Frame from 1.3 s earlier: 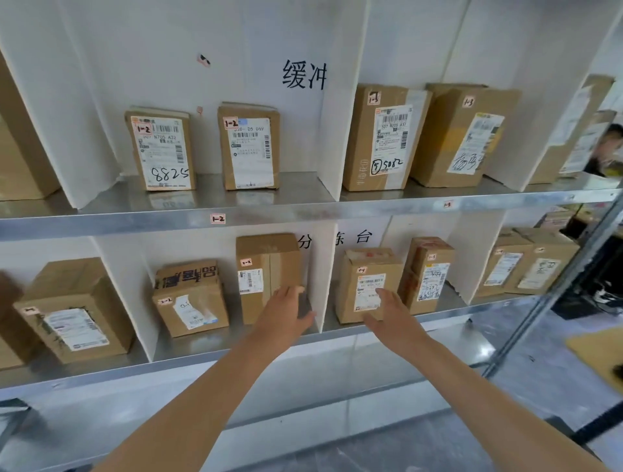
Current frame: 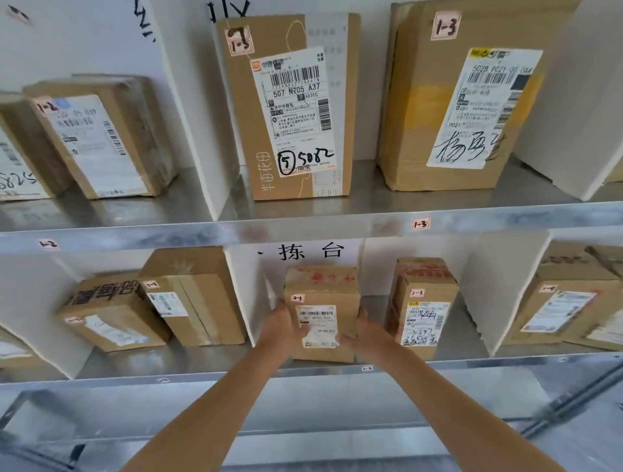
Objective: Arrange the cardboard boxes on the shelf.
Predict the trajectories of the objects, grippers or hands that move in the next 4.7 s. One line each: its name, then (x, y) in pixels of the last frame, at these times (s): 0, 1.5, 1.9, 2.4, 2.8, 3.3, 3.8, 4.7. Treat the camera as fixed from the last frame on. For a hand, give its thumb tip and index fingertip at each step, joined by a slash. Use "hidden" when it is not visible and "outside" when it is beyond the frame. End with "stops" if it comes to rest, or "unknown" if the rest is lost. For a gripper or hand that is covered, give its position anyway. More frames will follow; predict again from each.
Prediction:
small cardboard box with white label: (322, 313) (320, 295) stops
narrow cardboard box with red-printed tape: (422, 308) (422, 308) (422, 308) (422, 308) (419, 307) (414, 291) stops
left hand: (309, 325)/(291, 306) (295, 306)/(282, 285) (344, 327)/(332, 291) (392, 325)/(372, 290) (411, 327)/(392, 303) (408, 316)/(397, 299) (404, 321)/(388, 305) (561, 346)/(535, 312)
right hand: (338, 336)/(353, 307) (354, 318)/(373, 281) (422, 348)/(444, 303) (449, 332)/(471, 297) (425, 328)/(426, 298) (424, 316)/(420, 289) (436, 321)/(443, 296) (616, 380)/(621, 334)

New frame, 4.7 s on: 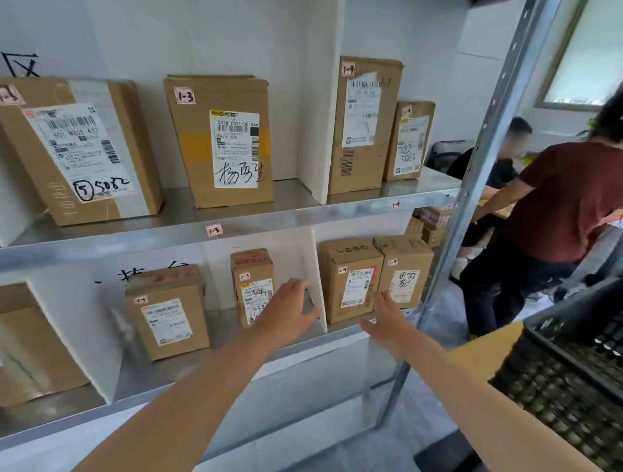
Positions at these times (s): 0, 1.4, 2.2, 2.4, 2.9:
cardboard box with black circles printed on top: (350, 278) (339, 273) stops
cardboard box marked LS: (404, 272) (404, 272) (404, 272) (404, 272) (391, 262)
left hand: (320, 301)/(310, 283) (340, 283)/(324, 280) (370, 296)/(359, 297) (373, 284)/(367, 284) (367, 289)/(362, 286)
right hand: (362, 318)/(367, 288) (361, 284)/(363, 272) (420, 283)/(421, 274) (414, 280)/(424, 270) (402, 278)/(409, 265)

